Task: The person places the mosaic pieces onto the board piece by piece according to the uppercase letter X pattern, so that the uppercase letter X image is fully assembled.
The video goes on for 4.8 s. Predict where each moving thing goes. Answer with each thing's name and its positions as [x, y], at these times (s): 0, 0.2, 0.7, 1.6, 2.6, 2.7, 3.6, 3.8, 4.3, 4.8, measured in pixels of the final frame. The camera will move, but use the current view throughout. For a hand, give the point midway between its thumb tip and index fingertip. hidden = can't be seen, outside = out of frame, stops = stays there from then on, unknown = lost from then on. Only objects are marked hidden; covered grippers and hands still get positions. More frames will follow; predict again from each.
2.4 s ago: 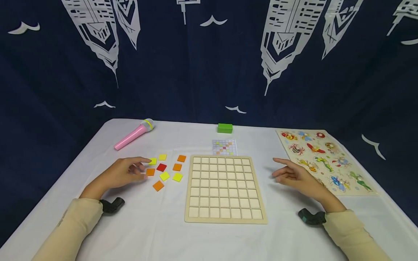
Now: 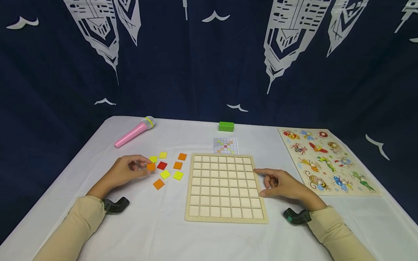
orange square mosaic tile: [151, 167] [152, 166] [159, 164] [180, 162] [198, 163] [199, 163] [206, 163] stops
left hand: [154, 168] [156, 166] [163, 164] [183, 162] [202, 164] [203, 164] [210, 165] [210, 166] [208, 166] [202, 163]

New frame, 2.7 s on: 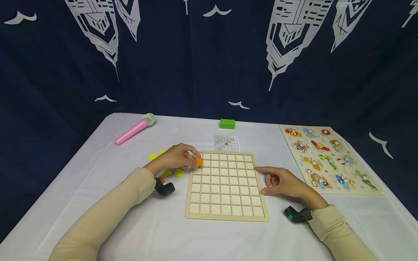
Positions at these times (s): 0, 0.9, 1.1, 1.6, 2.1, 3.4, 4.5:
yellow square mosaic tile: [179, 173] [179, 173] [179, 173] [179, 173] [179, 173] [179, 173] [181, 165]
left hand: [204, 162] [210, 162] [210, 163] [209, 164] [203, 161] [182, 173] [183, 167]

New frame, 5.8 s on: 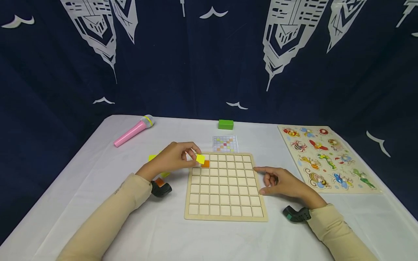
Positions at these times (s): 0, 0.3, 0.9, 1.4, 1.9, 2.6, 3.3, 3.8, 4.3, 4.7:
yellow square mosaic tile: [201, 159] [211, 158] [228, 157] [237, 158] [240, 162] stops
left hand: [203, 160] [214, 159] [231, 158] [241, 159] [244, 164] [244, 165] [242, 164] [236, 160] [224, 165] [202, 149]

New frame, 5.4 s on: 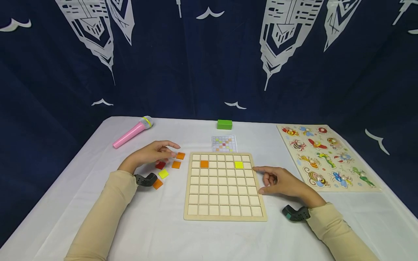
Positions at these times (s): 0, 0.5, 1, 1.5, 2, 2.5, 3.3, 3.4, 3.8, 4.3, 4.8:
orange square mosaic tile: [176, 165] [176, 165] [177, 165] [178, 160] [182, 161] [192, 164] [207, 169] [209, 170] [213, 171] stops
left hand: [181, 153] [179, 163] [179, 166] [180, 161] [185, 162] [195, 165] [211, 171] [213, 172] stops

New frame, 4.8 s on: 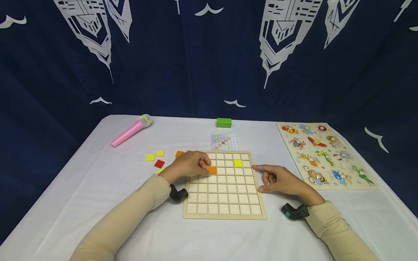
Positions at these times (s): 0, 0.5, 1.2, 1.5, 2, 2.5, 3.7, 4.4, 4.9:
yellow square mosaic tile: [150, 157] [150, 157] [150, 157] [150, 157] [150, 157] [150, 157] [150, 147] [164, 150] [177, 156]
left hand: [214, 171] [205, 171] [173, 156] [162, 151] [155, 156] [154, 159] [154, 149] [167, 151] [180, 157]

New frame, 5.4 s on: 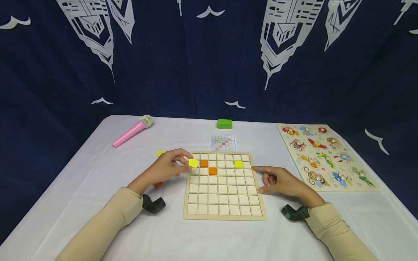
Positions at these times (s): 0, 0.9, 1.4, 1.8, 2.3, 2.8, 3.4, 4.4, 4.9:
yellow square mosaic tile: [193, 163] [219, 165] [225, 168] [229, 170] stops
left hand: [196, 164] [223, 166] [229, 168] [233, 171] [234, 172] [234, 173] [230, 171] [184, 164] [165, 157]

